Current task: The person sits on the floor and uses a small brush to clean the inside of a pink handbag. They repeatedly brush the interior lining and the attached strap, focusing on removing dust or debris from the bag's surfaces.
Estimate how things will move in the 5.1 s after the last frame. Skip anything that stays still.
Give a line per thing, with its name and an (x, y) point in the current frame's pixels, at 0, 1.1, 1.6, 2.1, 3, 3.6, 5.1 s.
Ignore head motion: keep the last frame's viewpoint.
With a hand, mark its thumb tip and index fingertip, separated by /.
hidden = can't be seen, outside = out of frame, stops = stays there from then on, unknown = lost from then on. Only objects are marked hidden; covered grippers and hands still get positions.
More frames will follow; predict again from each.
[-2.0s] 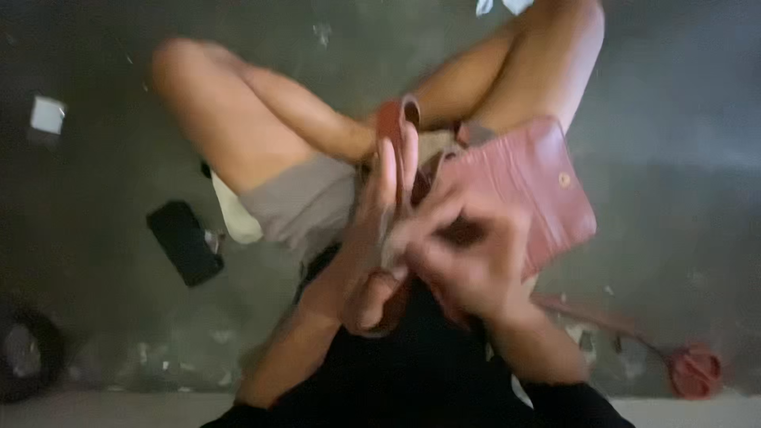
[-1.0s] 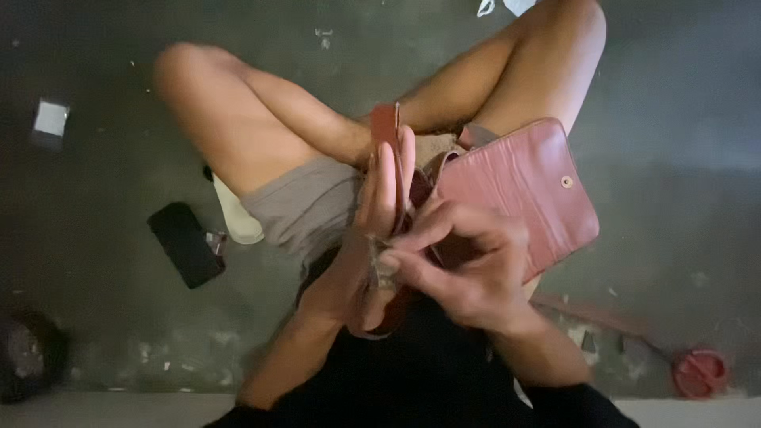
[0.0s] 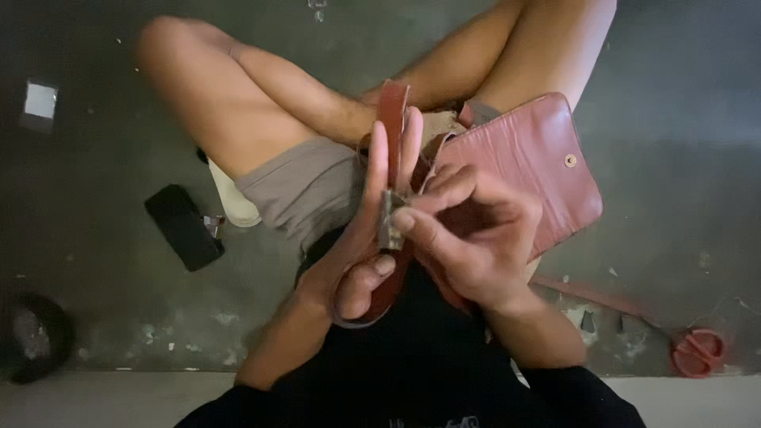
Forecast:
reddish-brown leather handbag strap: (394, 172) (395, 174) (366, 202) (372, 208) (377, 214) (320, 210) (319, 214)
small metallic cleaning tool: (391, 220) (382, 226) (476, 141) (433, 198) (425, 208) hidden hidden
left hand: (395, 258)/(397, 128) (410, 202)/(403, 130) (383, 245)/(342, 129) (391, 231)/(367, 142) (406, 228)/(368, 151) (358, 218)/(296, 127) (363, 321)/(296, 111)
right hand: (411, 195)/(428, 199) (397, 211)/(419, 209) (488, 133)/(499, 137) (443, 190)/(455, 176) (423, 189)/(425, 172) (448, 261)/(434, 258) (440, 250)/(445, 225)

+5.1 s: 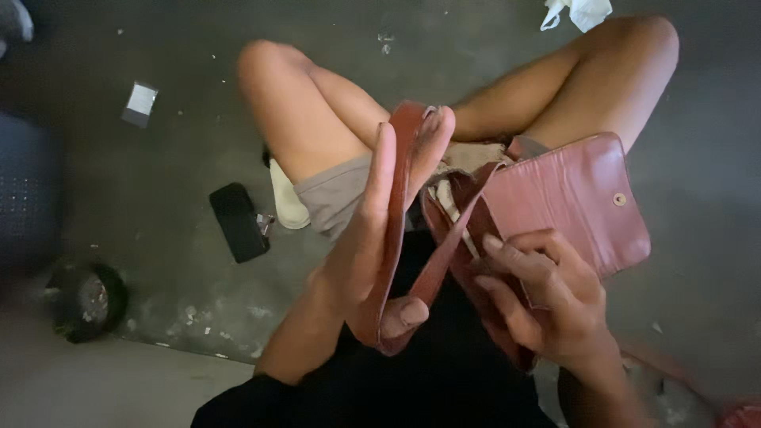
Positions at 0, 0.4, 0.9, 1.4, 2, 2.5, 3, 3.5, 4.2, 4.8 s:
reddish-brown leather handbag strap: (397, 214) (421, 225) (424, 222) (416, 222) (388, 218) (406, 207) (400, 192) (406, 180) (410, 187) (403, 186)
small metallic cleaning tool: hidden hidden hidden (489, 192) hidden hidden hidden (461, 226) (415, 239) (430, 232)
left hand: (422, 311)/(391, 129) (435, 327)/(419, 133) (437, 346)/(422, 139) (442, 301)/(412, 129) (357, 234)/(423, 126) (370, 182)/(377, 176) (386, 184)/(385, 201) (397, 157)/(404, 172) (402, 154)/(411, 170) (395, 152)/(405, 172)
right hand: (485, 270)/(494, 246) (459, 236)/(428, 212) (470, 216)/(441, 192) (509, 206)/(511, 202) (399, 343)/(399, 264) (398, 275)/(381, 256) (385, 258)/(386, 250) (449, 239)/(459, 211) (422, 243)/(424, 238) (443, 231)/(444, 229)

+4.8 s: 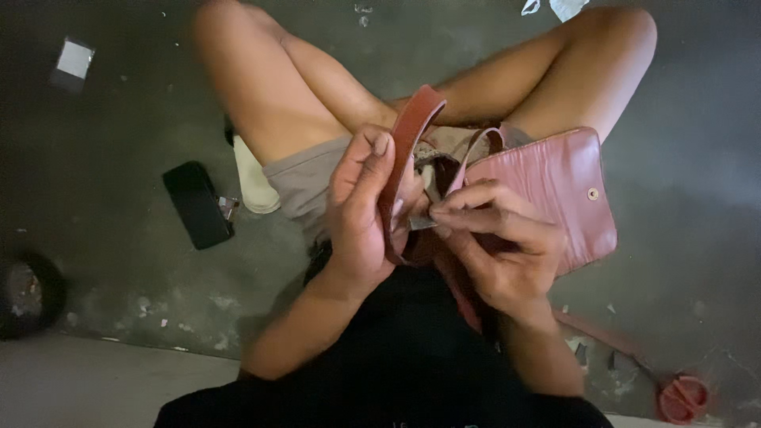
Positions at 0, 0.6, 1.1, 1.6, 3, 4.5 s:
reddish-brown leather handbag strap: (395, 172) (400, 175) (440, 166) (417, 148) (414, 152) (468, 167)
small metallic cleaning tool: (420, 221) (411, 245) (416, 229) (465, 179) (446, 213) (457, 210)
left hand: (389, 135)/(398, 157) (392, 146)/(401, 156) (424, 170)/(435, 143) (401, 122)/(414, 145) (389, 121)/(396, 137) (453, 159)/(460, 177)
right hand: (433, 221)/(435, 218) (421, 243)/(431, 217) (410, 233)/(425, 200) (472, 178)/(487, 158) (440, 226)/(445, 207) (455, 208)/(475, 202)

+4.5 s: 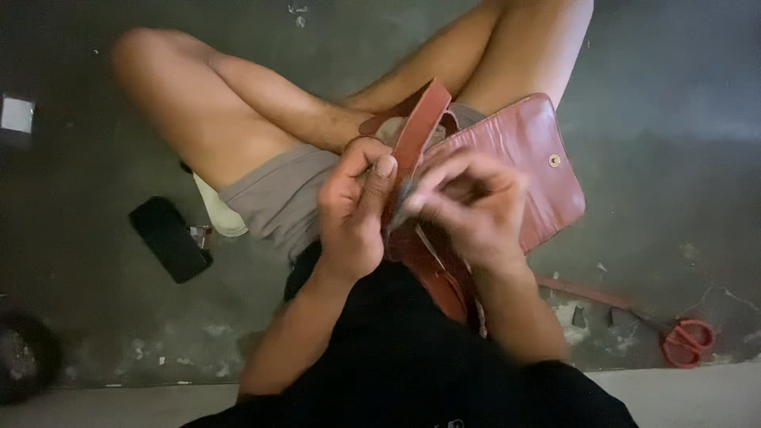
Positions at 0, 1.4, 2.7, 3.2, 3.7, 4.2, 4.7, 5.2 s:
reddish-brown leather handbag strap: (405, 160) (410, 153) (379, 156) (320, 144) (330, 156) (328, 180) (315, 192) (386, 120)
small metallic cleaning tool: (402, 207) (421, 165) (449, 152) (360, 233) (362, 237) (331, 273) (320, 307) (455, 58)
left hand: (388, 156)/(400, 172) (389, 162)/(394, 192) (361, 154)/(383, 178) (299, 134)/(315, 110) (361, 138)/(311, 93) (345, 141)/(353, 75) (332, 162)/(360, 95) (328, 215)/(379, 128)
right hand: (400, 205)/(419, 195) (414, 173)/(436, 170) (450, 157)/(467, 145) (361, 234)/(376, 232) (378, 235)/(388, 251) (345, 264)/(358, 278) (324, 298)/(343, 294) (455, 64)/(455, 72)

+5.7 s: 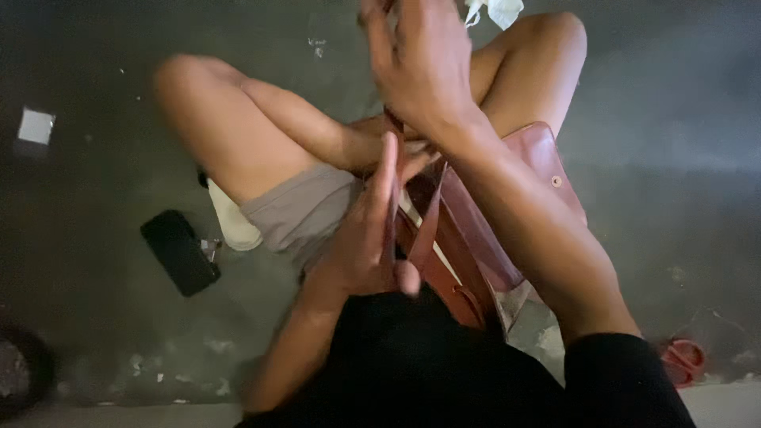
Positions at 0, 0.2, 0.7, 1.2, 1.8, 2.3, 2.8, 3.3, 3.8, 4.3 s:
reddish-brown leather handbag strap: (396, 178) (377, 174) (393, 182) (437, 176) (407, 193) (405, 197) (418, 187) (422, 218) (436, 202) (428, 211)
small metallic cleaning tool: (381, 44) (346, 26) (375, 9) (396, 28) (479, 52) (440, 248) (415, 230) (432, 195) (408, 273) (436, 184)
left hand: (418, 292)/(388, 133) (382, 226)/(368, 126) (391, 241)/(367, 139) (436, 236)/(429, 166) (413, 259)/(398, 151) (388, 302)/(387, 150) (428, 276)/(443, 174) (386, 346)/(417, 171) (400, 346)/(425, 167) (398, 352)/(426, 176)
right hand: (370, 8)/(384, 17) (358, 23)/(376, 23) (391, 0)/(402, 15) (420, 13)/(425, 20) (501, 23)/(510, 29) (448, 248)/(456, 247) (425, 222)/(435, 230) (448, 204)/(453, 219) (449, 214)/(458, 234) (454, 207)/(461, 216)

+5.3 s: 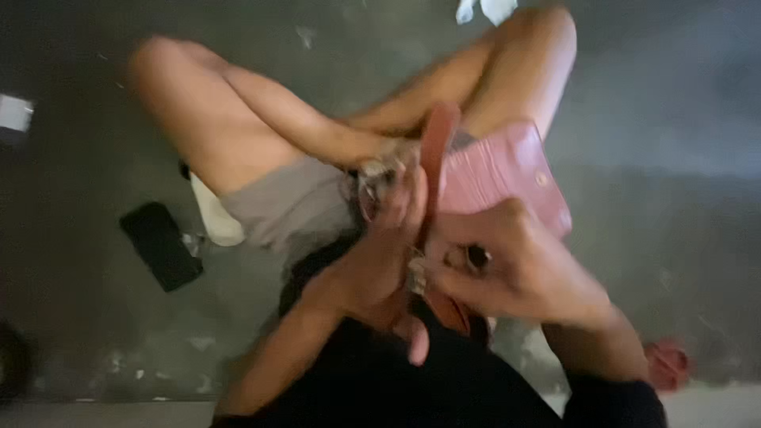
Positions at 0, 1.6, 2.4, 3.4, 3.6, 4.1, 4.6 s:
reddish-brown leather handbag strap: (428, 208) (419, 191) (424, 192) (432, 196) (419, 197) (435, 205) (416, 192)
small metallic cleaning tool: (415, 272) (412, 225) (414, 231) (408, 272) (428, 207) (422, 259) (426, 210)
left hand: (419, 349)/(414, 174) (367, 295)/(413, 199) (364, 316)/(420, 176) (411, 340)/(420, 195) (389, 345)/(416, 187) (405, 348)/(420, 190) (412, 309)/(403, 178)
right hand: (449, 226)/(447, 252) (423, 199)/(445, 217) (436, 199)/(435, 207) (411, 262)/(426, 272) (433, 195)/(455, 211) (423, 245)/(440, 256) (434, 227)/(457, 246)

